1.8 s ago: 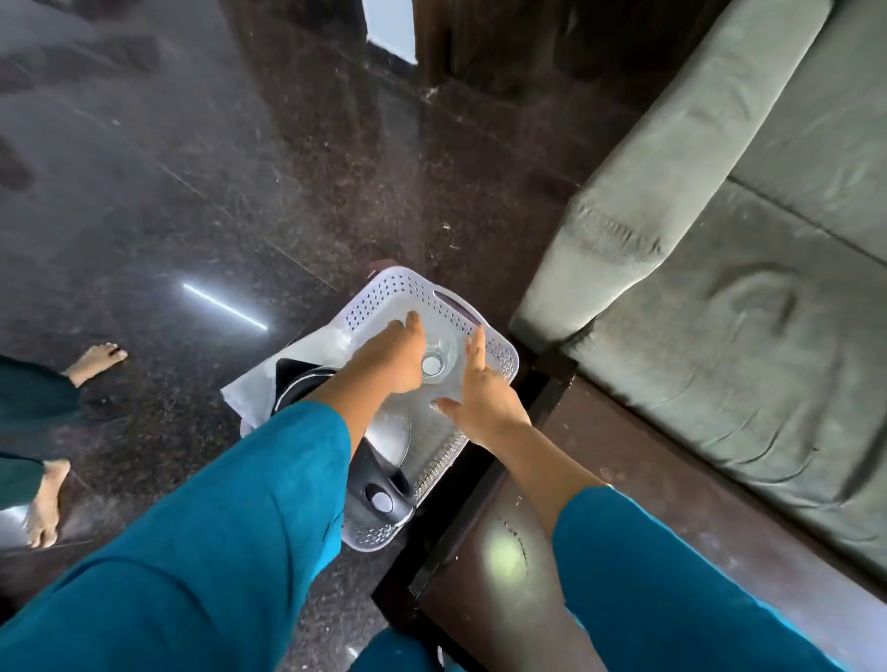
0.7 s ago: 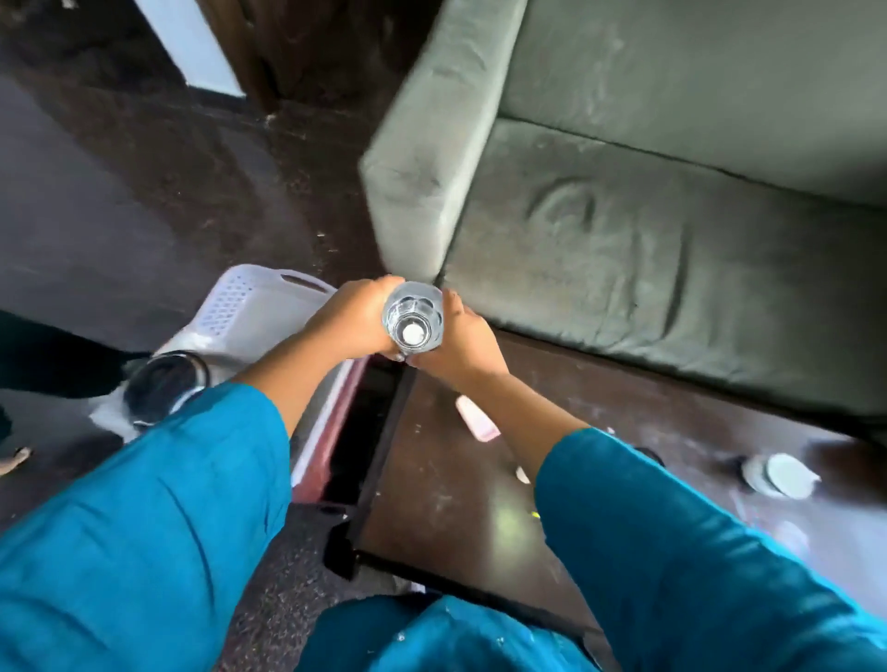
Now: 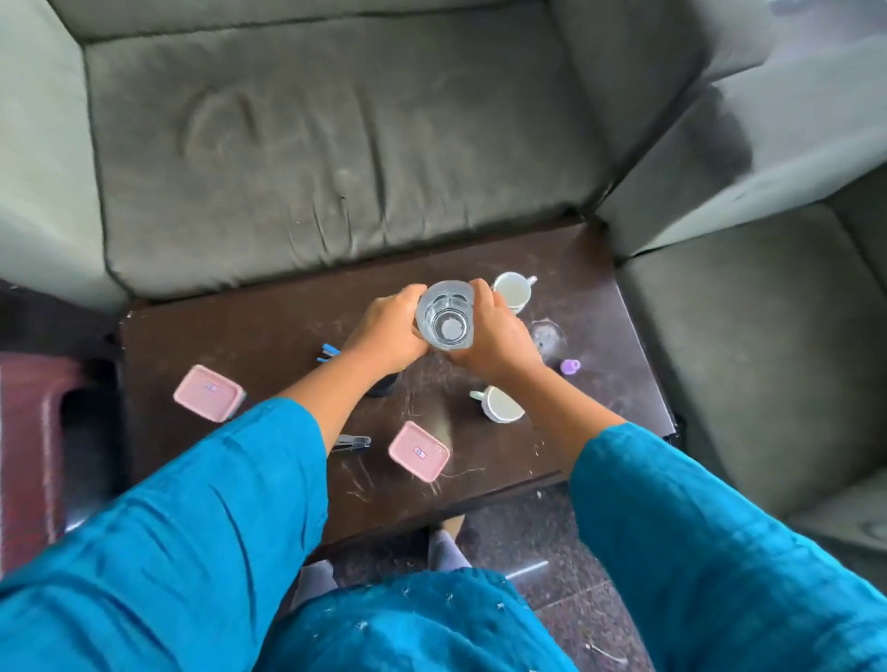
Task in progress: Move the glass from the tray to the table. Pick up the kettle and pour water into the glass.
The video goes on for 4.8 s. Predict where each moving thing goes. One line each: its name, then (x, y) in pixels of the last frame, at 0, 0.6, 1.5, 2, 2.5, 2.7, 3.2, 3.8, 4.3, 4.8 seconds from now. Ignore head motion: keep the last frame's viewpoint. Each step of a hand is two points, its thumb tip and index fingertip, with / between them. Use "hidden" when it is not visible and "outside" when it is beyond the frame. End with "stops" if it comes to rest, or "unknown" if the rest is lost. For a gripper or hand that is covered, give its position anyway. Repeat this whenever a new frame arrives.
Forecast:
clear drinking glass: (446, 317) (452, 350) (451, 363) stops
steel kettle with black lid and handle: outside outside outside outside outside outside outside outside outside (391, 286)
left hand: (431, 339)/(429, 302) (442, 365)/(443, 340) (425, 377)/(404, 320) (157, 389)/(58, 327) outside outside outside outside outside (360, 343)/(307, 247)
right hand: (444, 349)/(471, 292) (459, 379)/(472, 324) (425, 390)/(455, 301) (122, 383)/(138, 281) outside outside outside outside outside (478, 351)/(466, 339)

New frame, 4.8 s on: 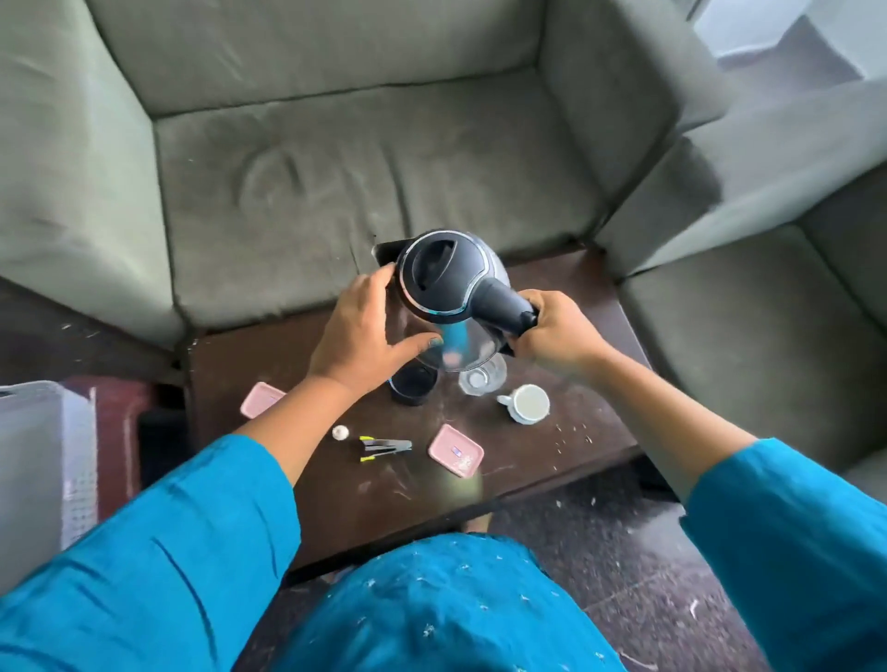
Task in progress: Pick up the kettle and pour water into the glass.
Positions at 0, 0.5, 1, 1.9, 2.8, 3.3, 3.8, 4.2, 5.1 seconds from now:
steel kettle with black lid and handle: (450, 298) (578, 345) (579, 357) (556, 358) (550, 360) (552, 366) stops
left hand: (432, 340)/(391, 270) (487, 358)/(476, 319) (506, 398)/(466, 342) (487, 389)/(465, 346) (483, 389)/(463, 348) (488, 390)/(461, 349) (487, 387)/(461, 349) (488, 391)/(458, 351) (489, 393)/(458, 357)
right hand: (521, 344)/(512, 334) (656, 395)/(648, 380) (653, 388)/(642, 376) (611, 359)/(605, 352) (572, 347)/(575, 342) (571, 350)/(571, 346) stops

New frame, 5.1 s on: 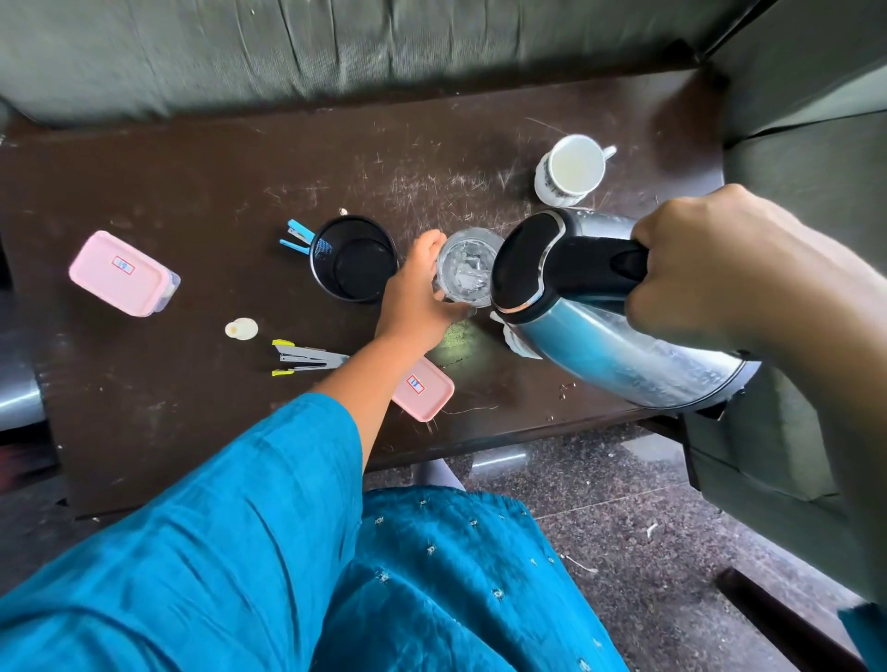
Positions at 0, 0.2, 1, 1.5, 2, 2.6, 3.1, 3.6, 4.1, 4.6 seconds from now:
steel kettle with black lid and handle: (599, 303) (601, 303) (599, 303) (605, 309) (636, 305) (550, 225) outside outside outside outside
left hand: (478, 309)/(439, 238) (477, 308)/(438, 238) (475, 303)/(451, 250) (473, 303)/(445, 236) (542, 314)/(539, 265) (294, 205)/(318, 74) unknown
right hand: (655, 284)/(668, 282) (657, 283)/(668, 282) (643, 284)/(662, 278) (676, 308)/(691, 303) (782, 384)/(783, 353) outside/(869, 409) unknown

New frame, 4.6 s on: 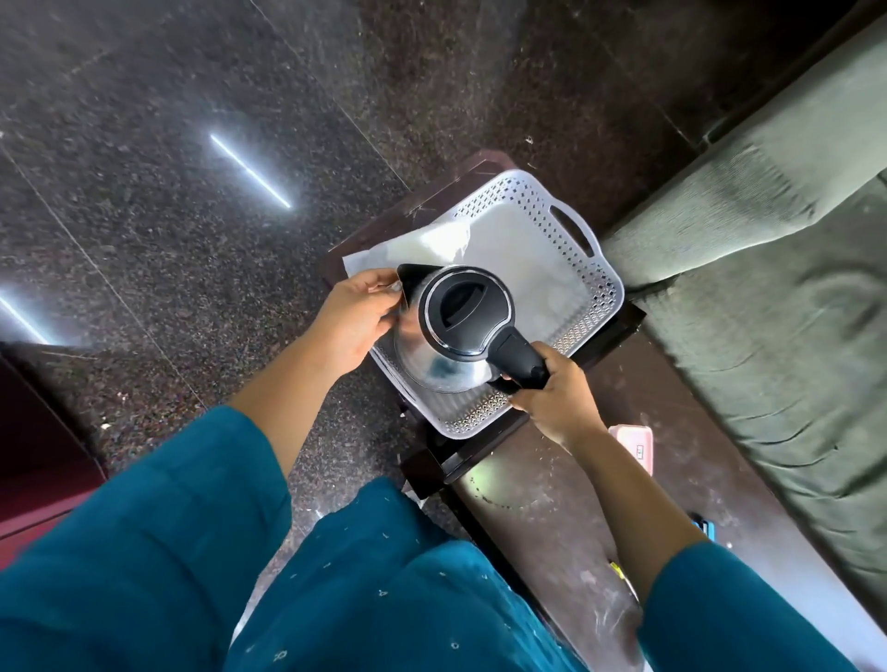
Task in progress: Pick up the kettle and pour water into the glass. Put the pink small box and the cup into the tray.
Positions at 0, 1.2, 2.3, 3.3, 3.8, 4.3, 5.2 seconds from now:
steel kettle with black lid and handle: (459, 327) (417, 313) stops
small pink lidded box: hidden hidden outside (658, 597) (664, 520) (723, 402) (557, 285)
small pink lidded box: (633, 448) (633, 448) (633, 448) (633, 448) (636, 466) (707, 369) (532, 256)
left hand: (401, 292)/(409, 275) (646, 404)/(654, 394) outside (652, 547)/(660, 528) (624, 449)/(666, 452) (663, 356)/(705, 339) (495, 263)/(538, 228)
right hand: (511, 401)/(508, 368) (660, 441)/(685, 424) outside (644, 621)/(686, 617) (650, 540)/(693, 532) (713, 424)/(773, 398) (557, 314)/(591, 274)

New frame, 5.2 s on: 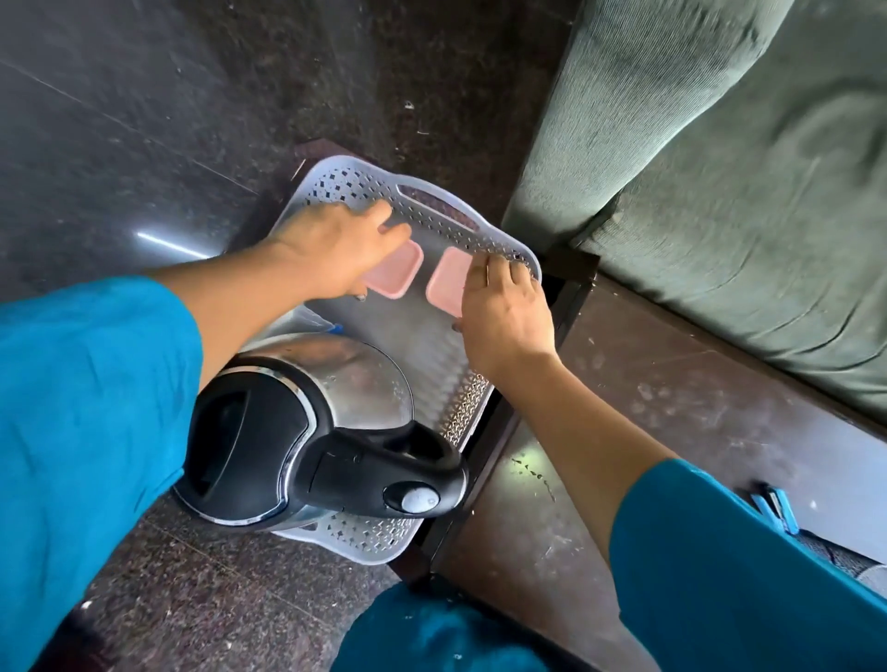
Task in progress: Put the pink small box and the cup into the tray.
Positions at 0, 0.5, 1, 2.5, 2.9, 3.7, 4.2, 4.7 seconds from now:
small pink lidded box: (453, 283) (446, 263) (465, 275) stops
small pink lidded box: (391, 266) (399, 233) (379, 226) stops
left hand: (358, 291)/(392, 222) (370, 271)/(372, 202) (465, 317)/(507, 230) outside outside outside outside (842, 392)/(884, 444)
right hand: (467, 322)/(488, 252) (463, 287)/(467, 262) (464, 315)/(538, 224) outside outside outside outside outside

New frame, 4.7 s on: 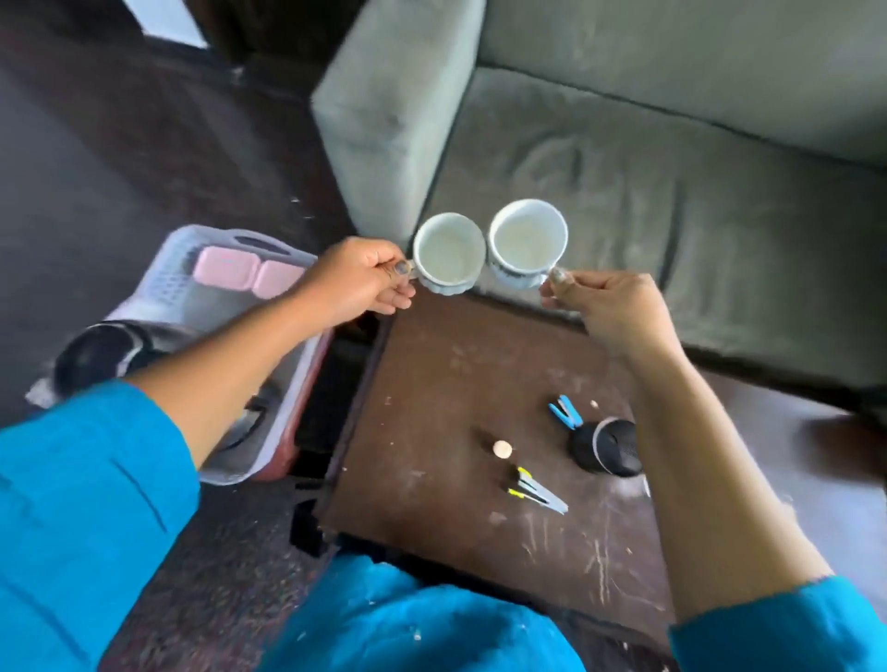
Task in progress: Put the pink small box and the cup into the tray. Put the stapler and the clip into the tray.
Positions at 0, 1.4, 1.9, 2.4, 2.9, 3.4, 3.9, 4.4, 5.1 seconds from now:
white cup with handle: (449, 254) (219, 313) (218, 314) (260, 329) hidden hidden hidden hidden hidden
white cup with handle: (527, 242) (249, 321) (246, 315) (283, 331) (325, 349) hidden hidden hidden hidden
grey stapler with yellow tips: (538, 490) (538, 490) (538, 490) (538, 490) (538, 490) (538, 490) (531, 488) (541, 451) (504, 413)
left hand: (405, 268)/(409, 281) (169, 312)/(174, 322) (181, 313)/(181, 319) (311, 298)/(322, 284) (541, 453)/(550, 432) (534, 506)/(541, 464) (515, 514)/(513, 452) (538, 467)/(526, 449) (509, 423)/(499, 423)
right hand: (549, 266)/(544, 279) (291, 341)/(288, 349) (298, 340)/(291, 346) (326, 318)/(354, 298) (610, 418)/(608, 426) (571, 502)/(572, 495) (538, 512)/(552, 478) (541, 469)/(545, 458) (554, 432)/(551, 408)

